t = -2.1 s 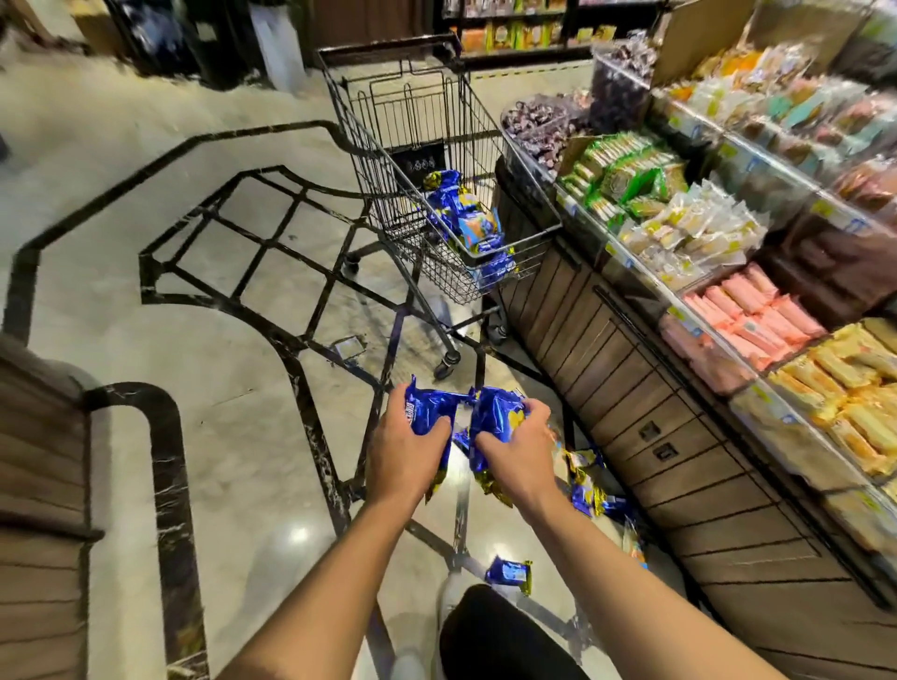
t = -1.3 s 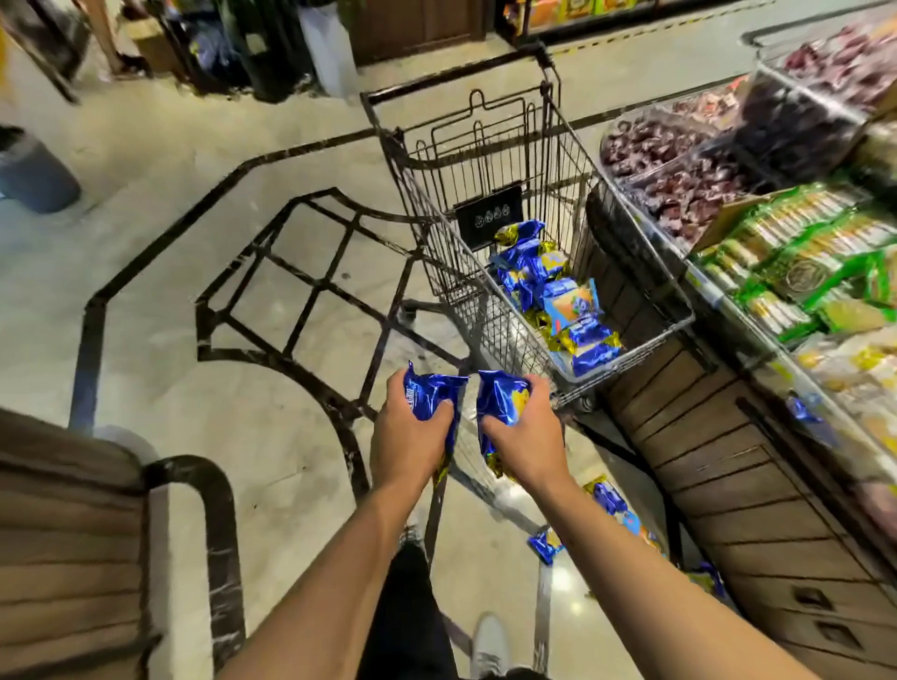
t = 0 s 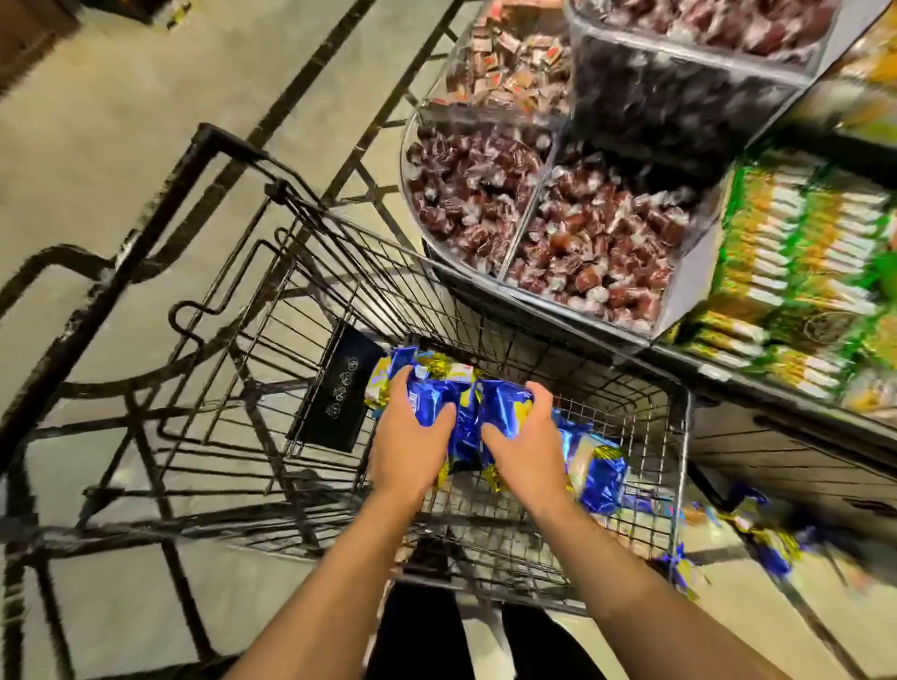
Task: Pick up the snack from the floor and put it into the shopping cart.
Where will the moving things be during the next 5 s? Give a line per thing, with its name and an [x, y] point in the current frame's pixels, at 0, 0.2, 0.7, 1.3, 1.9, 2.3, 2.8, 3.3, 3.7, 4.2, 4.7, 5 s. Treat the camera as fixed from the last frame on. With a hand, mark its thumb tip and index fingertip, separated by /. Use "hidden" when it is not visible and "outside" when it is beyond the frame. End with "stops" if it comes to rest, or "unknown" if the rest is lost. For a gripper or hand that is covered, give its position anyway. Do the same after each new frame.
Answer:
blue and gold snack packet: [433, 407] [425, 377] [440, 374] [438, 380] [434, 386] [434, 386] [434, 386] hidden hidden hidden hidden hidden
blue and gold snack packet: [502, 414] [493, 392] [489, 399] [481, 402] [468, 396] [468, 396] [468, 396] hidden hidden hidden hidden hidden
left hand: [450, 401]/[403, 363] [438, 373]/[404, 341] [453, 371]/[424, 354] [450, 381]/[415, 357] [566, 434]/[573, 377] outside/[759, 625] outside outside outside outside outside outside
right hand: [479, 425]/[525, 384] [467, 387]/[515, 361] [470, 393]/[511, 374] [455, 390]/[503, 378] [623, 479]/[681, 451] outside outside outside outside outside outside outside

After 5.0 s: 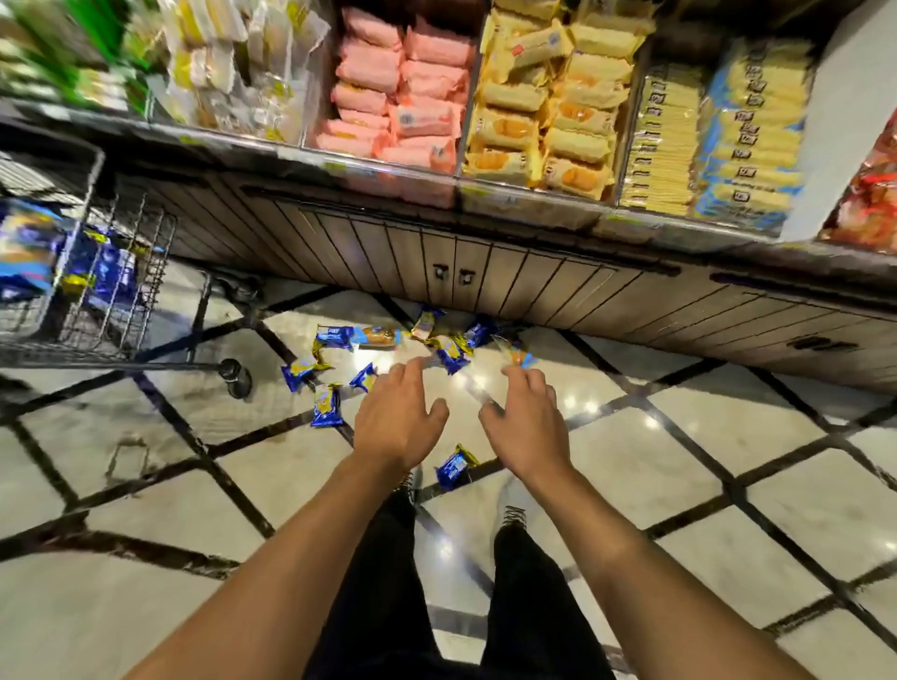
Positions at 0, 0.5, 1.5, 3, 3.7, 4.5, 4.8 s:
blue and gold snack packet: [454, 467] [454, 467] [454, 467] [464, 389] [463, 352] [481, 346] [464, 345]
left hand: [439, 395]/[419, 358] [446, 440]/[413, 411] [467, 470]/[460, 442] [477, 388]/[445, 366] [471, 347]/[450, 339] [486, 345]/[465, 337] [470, 343]/[444, 337]
right hand: [490, 399]/[504, 367] [501, 425]/[504, 389] [479, 432]/[476, 413] [531, 374]/[531, 353] [497, 349]/[501, 329] [500, 354]/[505, 331] [493, 357]/[497, 329]

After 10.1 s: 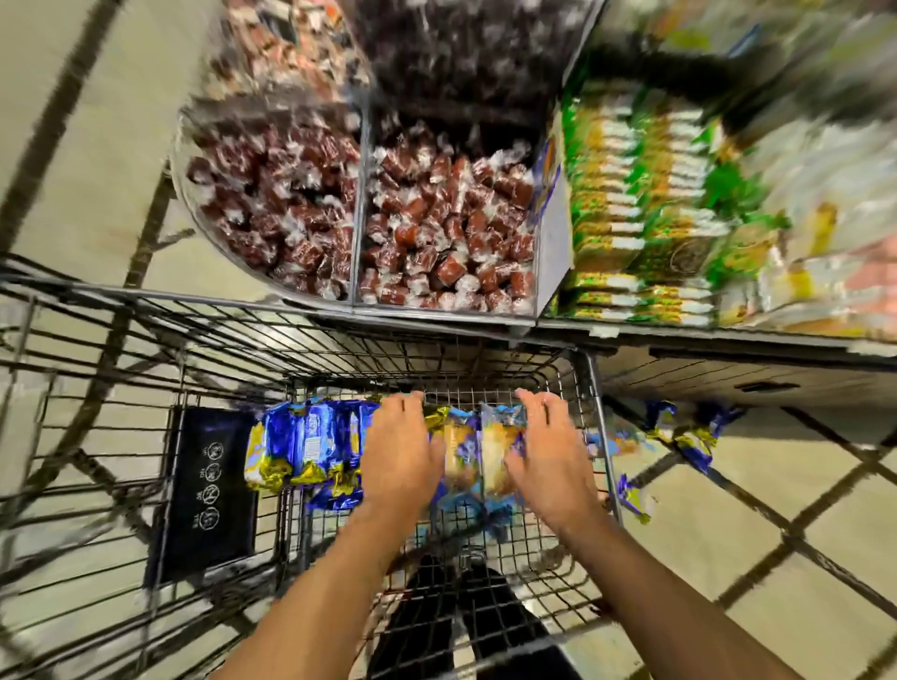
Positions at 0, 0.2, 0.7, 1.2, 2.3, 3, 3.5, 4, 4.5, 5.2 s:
blue and gold snack packet: [639, 550] [639, 550] [639, 550] [639, 550] [639, 550] [639, 550] [639, 550] [639, 550] [625, 517] outside
blue and gold snack packet: hidden hidden hidden [622, 493] [622, 493] [622, 493] [622, 493] [622, 493] [624, 499] [807, 544]
left hand: [445, 424]/[423, 388] [492, 423]/[481, 367] [840, 629]/[818, 533] outside outside [787, 570]/[744, 531] [644, 520]/[617, 501] [602, 515]/[579, 501] [602, 518]/[588, 500] [797, 568]/[762, 543]
right hand: [513, 443]/[524, 386] [559, 443]/[576, 382] outside outside outside [829, 554]/[815, 516] [674, 512]/[663, 486] [622, 511]/[613, 485] [625, 506]/[617, 484] [823, 557]/[805, 524]

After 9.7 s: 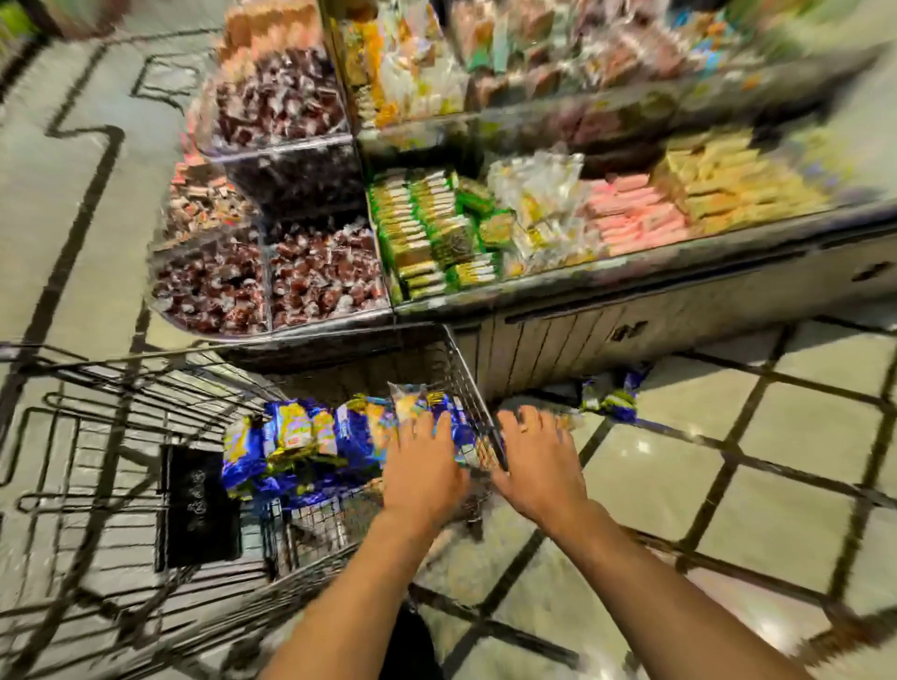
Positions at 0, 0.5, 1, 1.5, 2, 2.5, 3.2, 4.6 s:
left hand: [467, 464]/[444, 406] [698, 494]/[673, 432] [737, 400]/[702, 364] [777, 336]/[740, 314] [798, 313]/[758, 307] [721, 327]/[686, 314] [656, 392]/[632, 389] [627, 413]/[607, 403]
right hand: [491, 464]/[503, 418] [737, 495]/[753, 452] [784, 394]/[787, 364] [816, 325]/[813, 305] [806, 293]/[793, 281] [732, 314]/[721, 305] [662, 380]/[656, 368] [637, 399]/[623, 385]

